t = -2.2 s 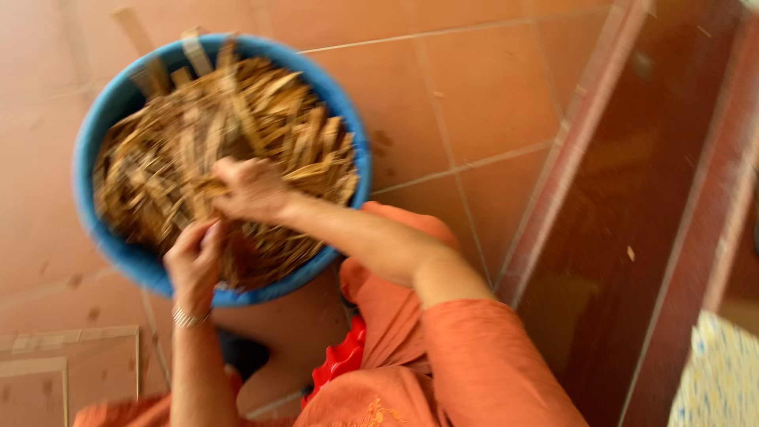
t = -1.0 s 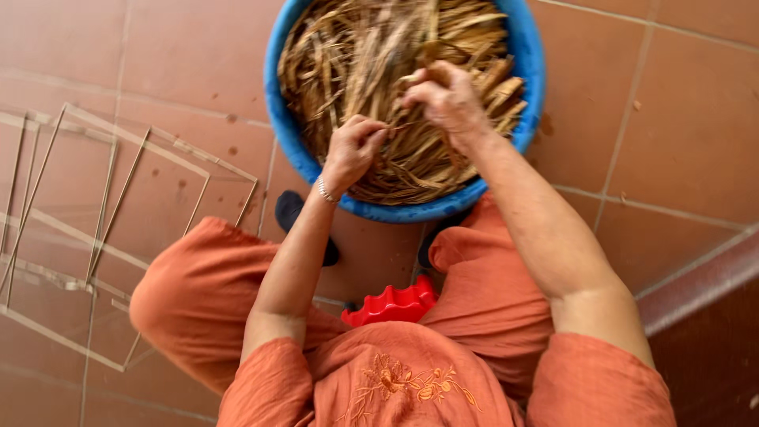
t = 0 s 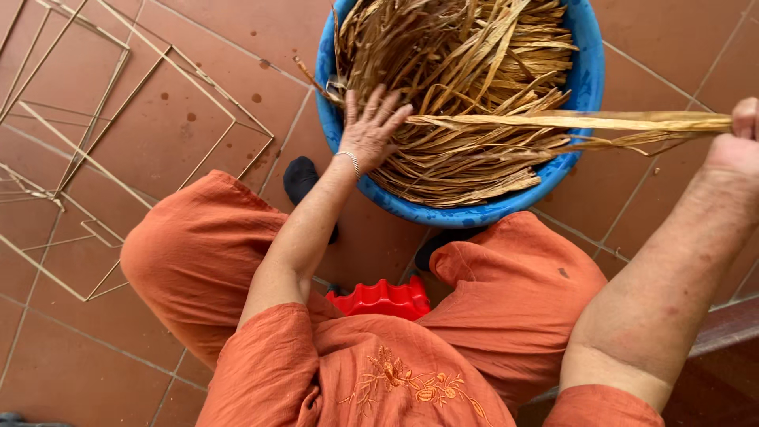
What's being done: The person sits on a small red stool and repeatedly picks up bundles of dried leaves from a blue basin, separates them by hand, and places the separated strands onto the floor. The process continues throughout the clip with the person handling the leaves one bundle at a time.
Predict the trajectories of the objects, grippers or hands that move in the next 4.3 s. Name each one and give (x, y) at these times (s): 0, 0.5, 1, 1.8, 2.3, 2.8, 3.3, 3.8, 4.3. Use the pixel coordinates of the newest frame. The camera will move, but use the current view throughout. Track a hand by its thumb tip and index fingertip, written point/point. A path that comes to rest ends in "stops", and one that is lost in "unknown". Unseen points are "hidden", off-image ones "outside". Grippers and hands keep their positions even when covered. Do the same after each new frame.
thick bundle of dried leaves: (581, 123) (510, 174) (509, 153) (557, 151) (625, 141) (605, 127) (539, 185) (514, 188) (550, 168)
left hand: (397, 151)/(412, 106) (443, 128)/(442, 124) (473, 135)/(473, 132) (593, 118)/(575, 124) (499, 166)/(491, 161) (404, 128)/(404, 133) (472, 152)/(472, 148) (477, 150)/(476, 152) (556, 130)/(560, 118)
right hand: outside (558, 139)/(547, 137) (542, 130)/(527, 121) (665, 81)/(630, 85) outside unknown

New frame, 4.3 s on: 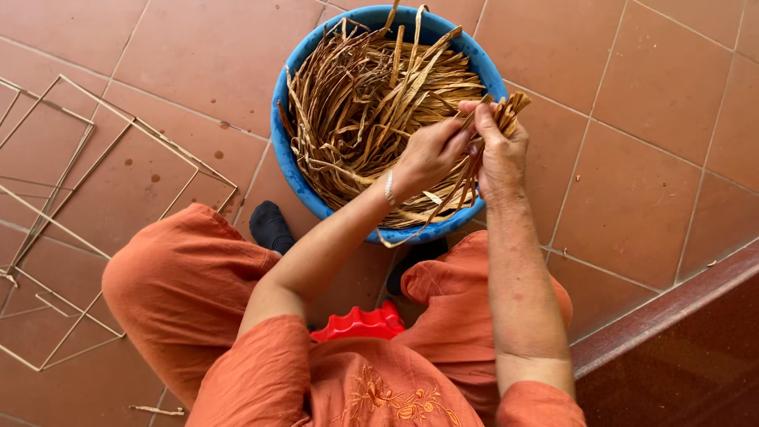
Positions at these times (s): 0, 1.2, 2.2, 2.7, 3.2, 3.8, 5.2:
thick bundle of dried leaves: (468, 166) (551, 131) (548, 171) (511, 175) (488, 152) (492, 161) (515, 172)
left hand: (465, 135)/(467, 126) (347, 163)/(348, 162) (426, 164)/(426, 162) (408, 144)/(406, 141) (446, 155)/(448, 146) (510, 116)/(504, 121) (342, 180)/(340, 184)

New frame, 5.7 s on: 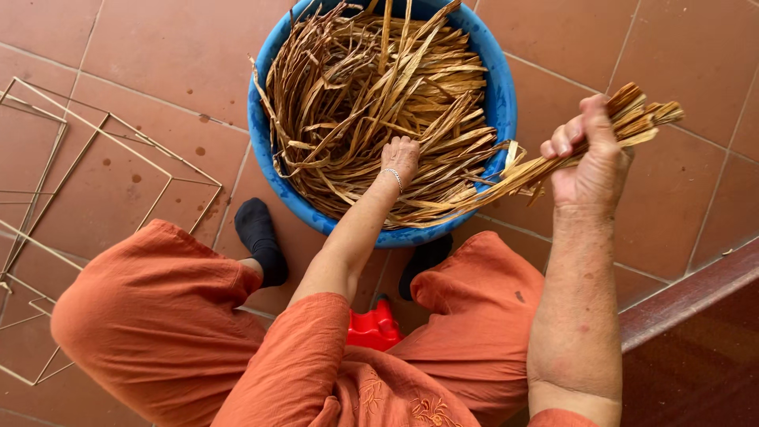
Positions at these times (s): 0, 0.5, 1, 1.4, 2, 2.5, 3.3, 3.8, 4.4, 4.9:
thick bundle of dried leaves: (516, 178) (483, 197) (490, 181) (478, 177) (506, 177) (512, 181) (522, 187) (494, 177) (484, 182) (518, 166)
left hand: (421, 152)/(417, 147) (437, 138)/(445, 129) (428, 177)/(435, 172) (457, 140)/(467, 135) (460, 202)/(455, 204) (359, 197)/(358, 196) (425, 147)/(423, 142) (440, 155)/(446, 153) (488, 131)/(485, 131) (459, 195)/(450, 195)
right hand: (602, 102)/(589, 110) (499, 122)/(484, 130) (520, 107)/(522, 101) (479, 118)/(488, 112) (648, 88)/(629, 94) unknown

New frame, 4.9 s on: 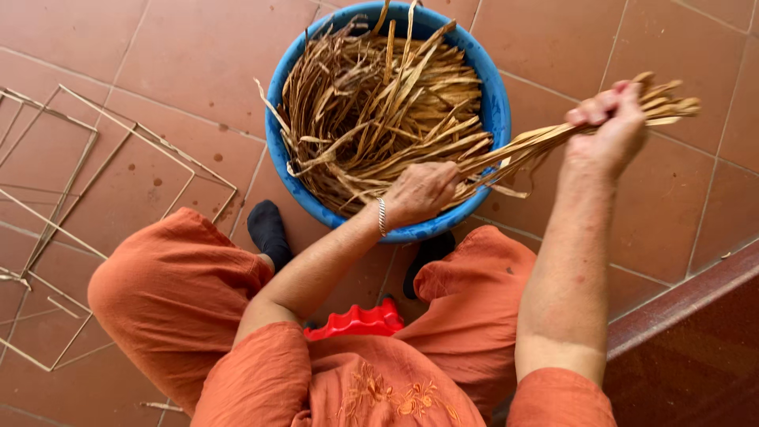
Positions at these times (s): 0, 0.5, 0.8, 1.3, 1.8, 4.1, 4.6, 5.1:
thick bundle of dried leaves: (510, 154) (529, 171) (516, 165) (510, 169) (490, 159) hidden (534, 103) (523, 114)
left hand: (457, 180)/(449, 182) (383, 187)/(380, 189) (378, 166)/(384, 171) (411, 148)/(413, 144) (436, 158)/(441, 153) (461, 198)/(470, 79) (400, 135)/(439, 145) (379, 141)/(374, 139)
right hand: (640, 82)/(620, 88) (718, 114)/(706, 118) (602, 98)/(581, 104) (552, 94)/(556, 97) (515, 91)/(501, 88) unknown

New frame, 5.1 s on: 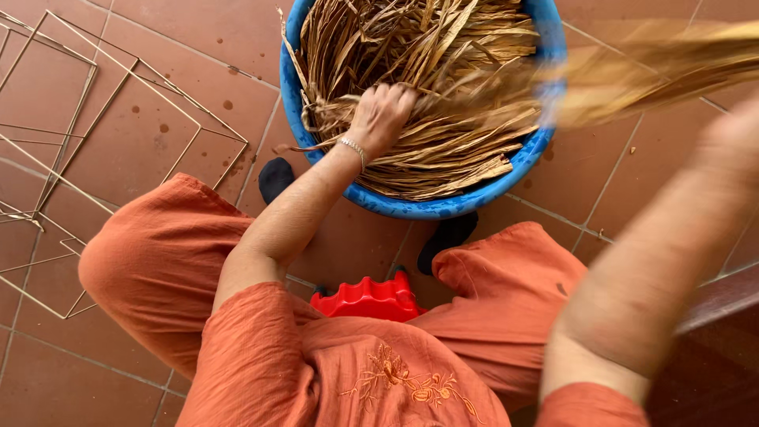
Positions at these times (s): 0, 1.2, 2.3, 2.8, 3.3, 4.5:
thick bundle of dried leaves: (593, 83) (471, 130) (492, 37) outside (68, 67) (54, 167)
left hand: (410, 101)/(404, 98) (380, 126)/(390, 119) (472, 83)/outside outside outside (116, 92)/(127, 99)

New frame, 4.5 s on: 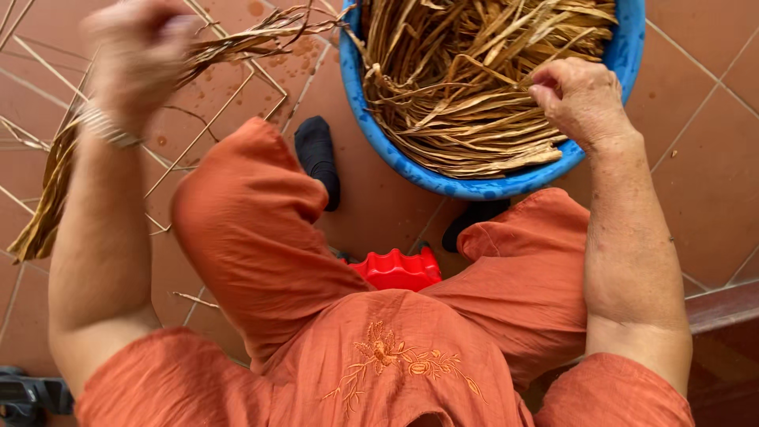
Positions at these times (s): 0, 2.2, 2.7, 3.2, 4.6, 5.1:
thick bundle of dried leaves: (107, 101) (161, 103) stops
thin bunch of dried leaf strands: hidden (624, 130) (616, 150) (610, 124) (615, 124) (622, 141)
left hand: (175, 24)/(185, 34) (597, 142)/(583, 143) (455, 133)/(449, 136) (478, 127)/(479, 125) (596, 123)/(583, 129) (442, 131)/(441, 138)

